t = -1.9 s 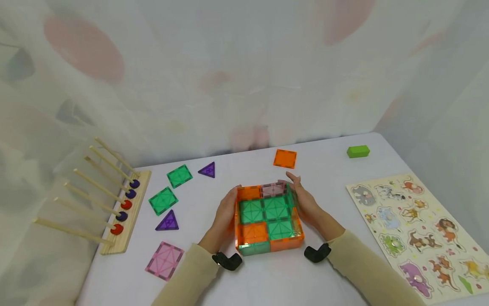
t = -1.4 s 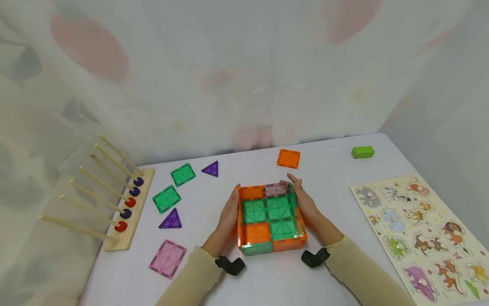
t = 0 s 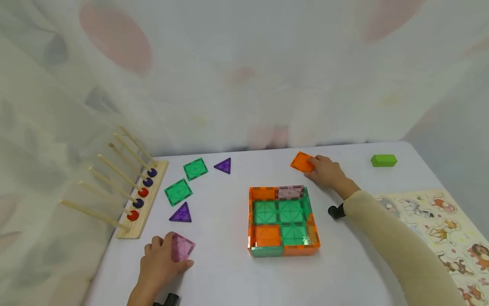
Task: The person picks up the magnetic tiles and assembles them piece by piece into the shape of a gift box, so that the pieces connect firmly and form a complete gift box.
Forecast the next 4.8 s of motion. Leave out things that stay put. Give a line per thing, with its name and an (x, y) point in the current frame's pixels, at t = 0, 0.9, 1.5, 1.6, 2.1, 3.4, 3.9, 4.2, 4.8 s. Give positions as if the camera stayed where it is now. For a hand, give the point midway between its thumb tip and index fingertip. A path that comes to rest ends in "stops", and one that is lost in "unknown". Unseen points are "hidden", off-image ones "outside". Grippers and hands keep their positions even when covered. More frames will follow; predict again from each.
orange square magnetic tile: (303, 162) (295, 194) (294, 200) stops
pink square magnetic tile: (180, 248) (186, 249) (185, 250) (185, 250) (199, 244) (265, 201) stops
left hand: (177, 250) (182, 250) (180, 251) (182, 250) (195, 241) (261, 203) (261, 202) (262, 202) (204, 172)
right hand: (303, 168) (298, 197) (294, 202) (294, 202) (295, 200) (316, 205) (313, 208) stops

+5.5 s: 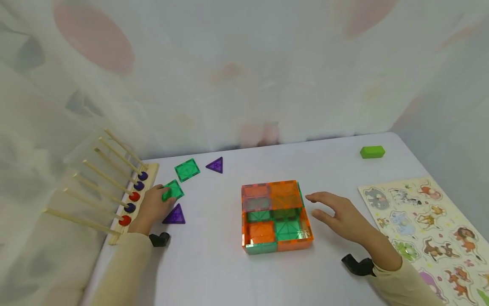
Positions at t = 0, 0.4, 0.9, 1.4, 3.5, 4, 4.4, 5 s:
green square magnetic tile: (172, 191) (167, 195) (197, 248) (207, 274) hidden hidden (200, 269) (207, 266)
green square magnetic tile: (187, 170) (187, 170) (187, 170) (187, 170) (214, 216) (240, 290) (335, 293) (340, 245)
left hand: (165, 194) (160, 197) (193, 252) (186, 237) unknown
right hand: (305, 207) (306, 206) (309, 205) (307, 208) (190, 245) outside outside (335, 252)

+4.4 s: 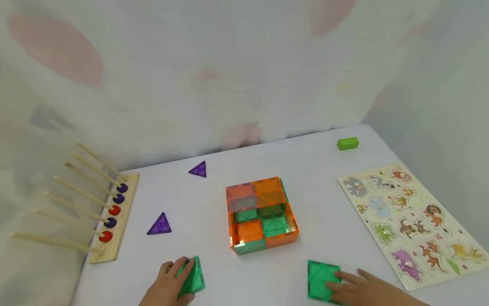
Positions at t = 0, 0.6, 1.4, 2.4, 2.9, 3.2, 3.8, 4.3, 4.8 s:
green square magnetic tile: (190, 276) (198, 272) (248, 223) stops
green square magnetic tile: (324, 281) (326, 235) (326, 228) (323, 217) (280, 219) stops
left hand: (189, 283) (191, 277) (242, 230) (243, 234) (241, 233) (242, 233) (243, 233) (226, 216) (226, 213)
right hand: outside (321, 242) (321, 234) (318, 224) (278, 228) (276, 230) (269, 224) (279, 213) (278, 211)

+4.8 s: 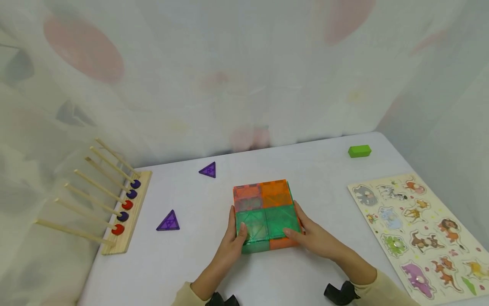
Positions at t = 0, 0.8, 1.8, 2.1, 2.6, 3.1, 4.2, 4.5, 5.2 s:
purple triangular magnetic tile: (170, 222) (170, 222) (173, 219) (168, 227) (184, 219) (239, 203) (279, 199) stops
left hand: (233, 213) (231, 215) (171, 214) (165, 227) (179, 218) (232, 207) (273, 204) (247, 186) (204, 173)
right hand: (284, 215) (284, 220) (290, 228) stops

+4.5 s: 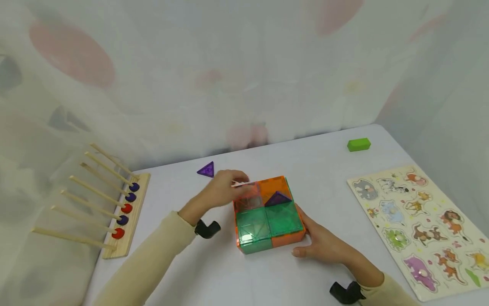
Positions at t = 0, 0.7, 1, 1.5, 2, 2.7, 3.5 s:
purple triangular magnetic tile: (207, 170) (207, 170) (206, 175) (203, 182) (217, 186) (247, 202) (249, 204)
left hand: (245, 185) (203, 173) (201, 180) (200, 185) (217, 190) (244, 208) (247, 207)

